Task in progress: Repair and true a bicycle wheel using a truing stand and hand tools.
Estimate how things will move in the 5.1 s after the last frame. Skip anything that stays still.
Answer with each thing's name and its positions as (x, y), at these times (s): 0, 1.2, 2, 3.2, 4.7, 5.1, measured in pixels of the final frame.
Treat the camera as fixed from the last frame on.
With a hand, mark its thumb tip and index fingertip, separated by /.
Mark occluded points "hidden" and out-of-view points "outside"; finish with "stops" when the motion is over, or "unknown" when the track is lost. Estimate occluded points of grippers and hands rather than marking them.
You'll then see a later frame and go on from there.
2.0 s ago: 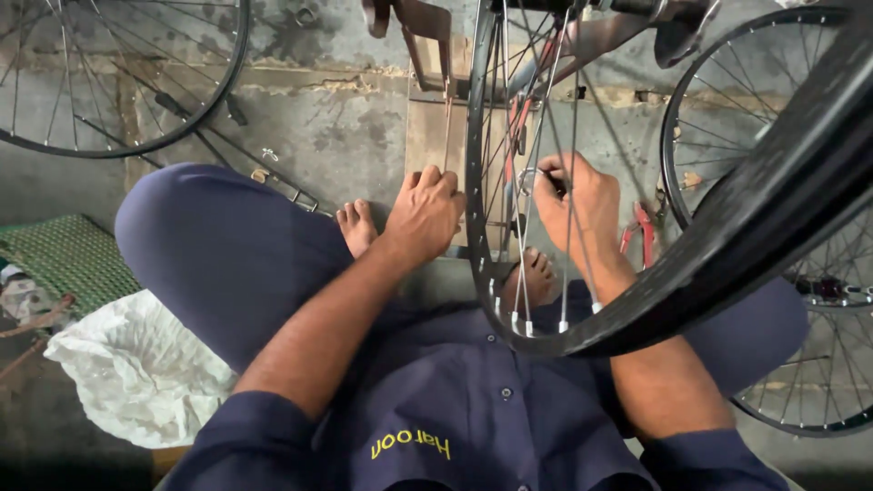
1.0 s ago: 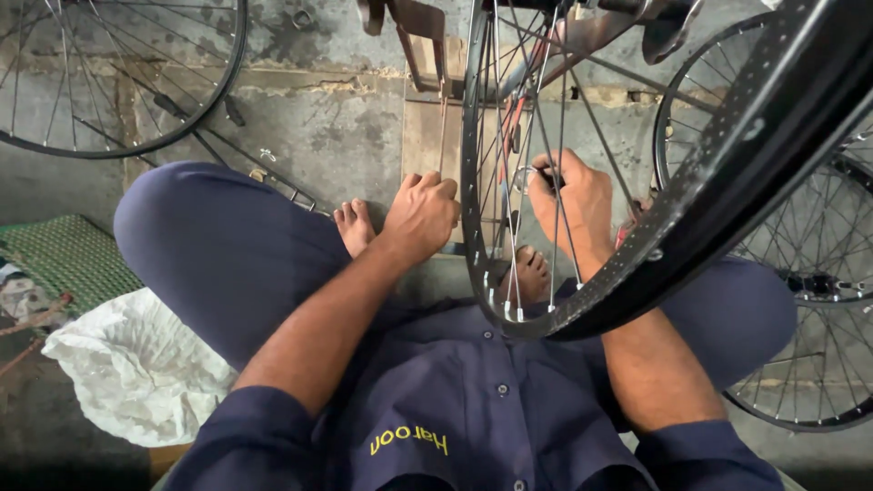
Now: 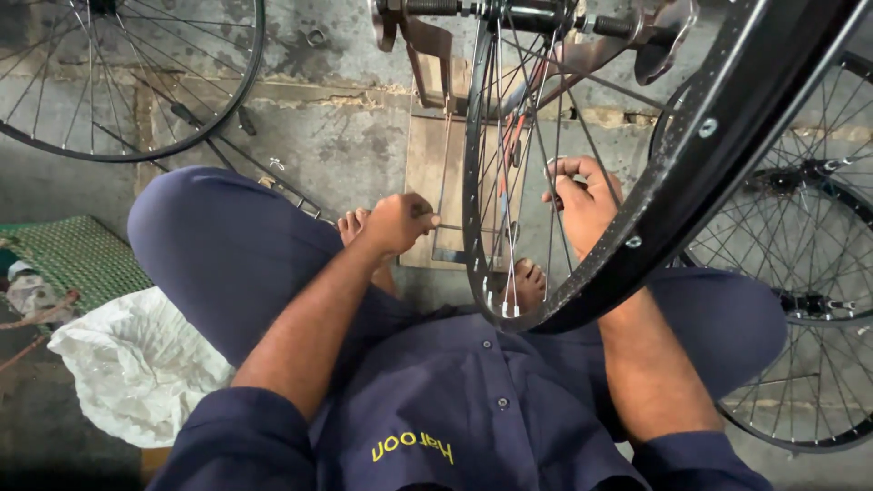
small metal spoke wrench: (554, 172) (567, 161) hidden (522, 223) (515, 223) (534, 202)
left hand: (438, 217)/(427, 214) (473, 304)/(479, 280) outside (487, 331)/(472, 276) (480, 304)/(485, 277) (483, 298)/(482, 269)
right hand: (558, 179)/(552, 173) (554, 170)/(561, 158) (685, 16)/outside (512, 234)/(508, 227) (513, 218)/(514, 240) (537, 207)/(529, 200)

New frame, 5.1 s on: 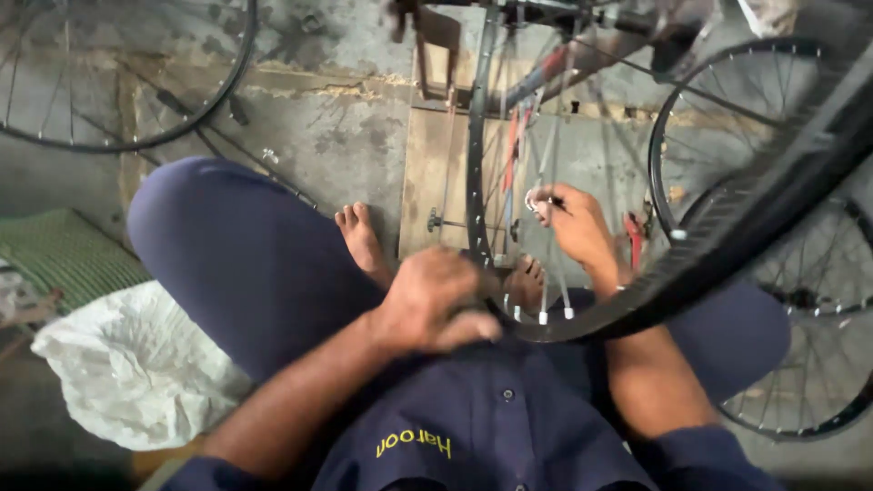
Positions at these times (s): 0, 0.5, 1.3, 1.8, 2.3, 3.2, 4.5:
black spoked bicycle wheel: (614, 150) (631, 114) (647, 101) (627, 112) (619, 107) (623, 112) (631, 124)
small metal spoke wrench: (536, 202) (516, 227) (515, 237) (501, 252) (508, 246) (488, 212) (510, 256)
left hand: (490, 303)/(490, 274) (504, 202)/(504, 192) (519, 222)/(506, 190) (516, 267)/(502, 241) (520, 266)/(512, 236) (499, 228)/(500, 203) (511, 275)/(524, 252)
right hand: (540, 206)/(531, 199) (514, 232)/(508, 214) (516, 257)/(521, 230) (500, 300)/(507, 292) (506, 292)/(518, 284) (526, 289)/(542, 283) (547, 317)/(554, 297)

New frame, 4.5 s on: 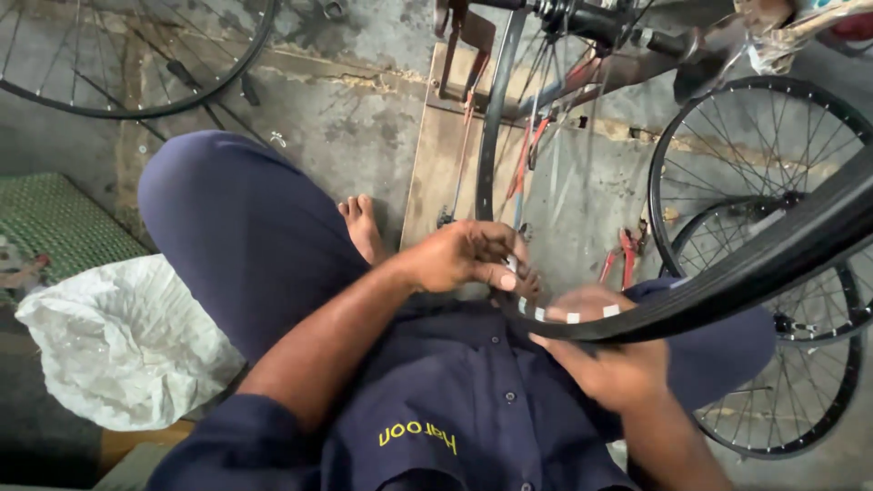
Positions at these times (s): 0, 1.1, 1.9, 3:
black spoked bicycle wheel: (641, 150) (642, 154) (652, 164) (629, 176)
small metal spoke wrench: (511, 263) (512, 219) (525, 196) (550, 187)
left hand: (511, 282)/(524, 261) (523, 196)/(512, 142) (543, 274)/(541, 236) (474, 299)/(486, 272)
right hand: (544, 326)/(554, 308) (505, 230)/(504, 212) (502, 203)/(514, 187) (529, 190)/(557, 164)

